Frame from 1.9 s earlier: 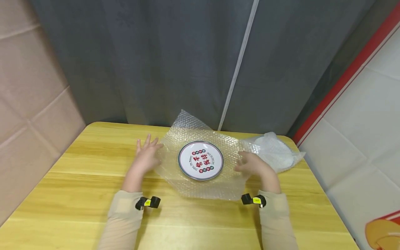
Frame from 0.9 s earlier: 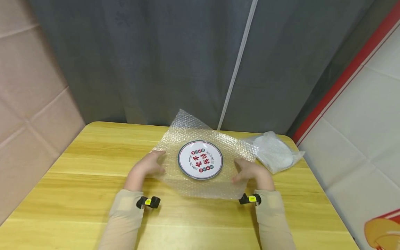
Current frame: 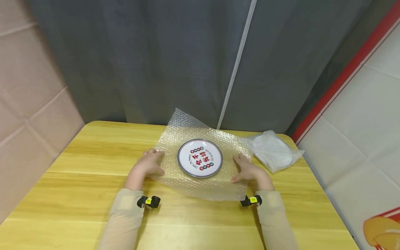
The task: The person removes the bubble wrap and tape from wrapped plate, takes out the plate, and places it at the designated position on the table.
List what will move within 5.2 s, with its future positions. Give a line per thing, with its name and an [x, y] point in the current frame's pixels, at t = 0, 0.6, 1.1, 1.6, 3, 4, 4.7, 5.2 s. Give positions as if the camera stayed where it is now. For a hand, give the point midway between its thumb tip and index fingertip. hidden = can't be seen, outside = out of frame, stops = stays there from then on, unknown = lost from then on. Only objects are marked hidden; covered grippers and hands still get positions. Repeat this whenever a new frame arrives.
left hand: [162, 163] [163, 163] [163, 164] [163, 164] [176, 156] [180, 159] stops

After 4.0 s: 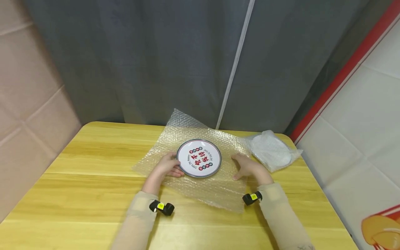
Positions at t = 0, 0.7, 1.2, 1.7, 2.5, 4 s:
white plate with blue rim and red characters: [199, 158] [197, 159] [198, 158] [195, 159] [185, 153] [165, 143]
left hand: [179, 160] [178, 161] [178, 161] [176, 161] [164, 157] [145, 151]

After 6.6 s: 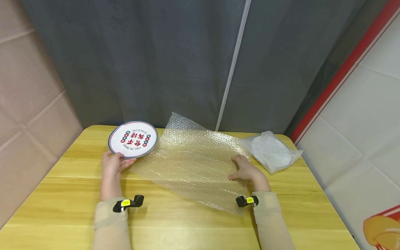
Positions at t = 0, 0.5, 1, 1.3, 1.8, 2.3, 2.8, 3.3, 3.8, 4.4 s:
white plate with blue rim and red characters: [133, 140] [129, 141] [127, 142] [126, 143] stops
left hand: [114, 153] [112, 155] [111, 156] [110, 157] [111, 159] [112, 159] stops

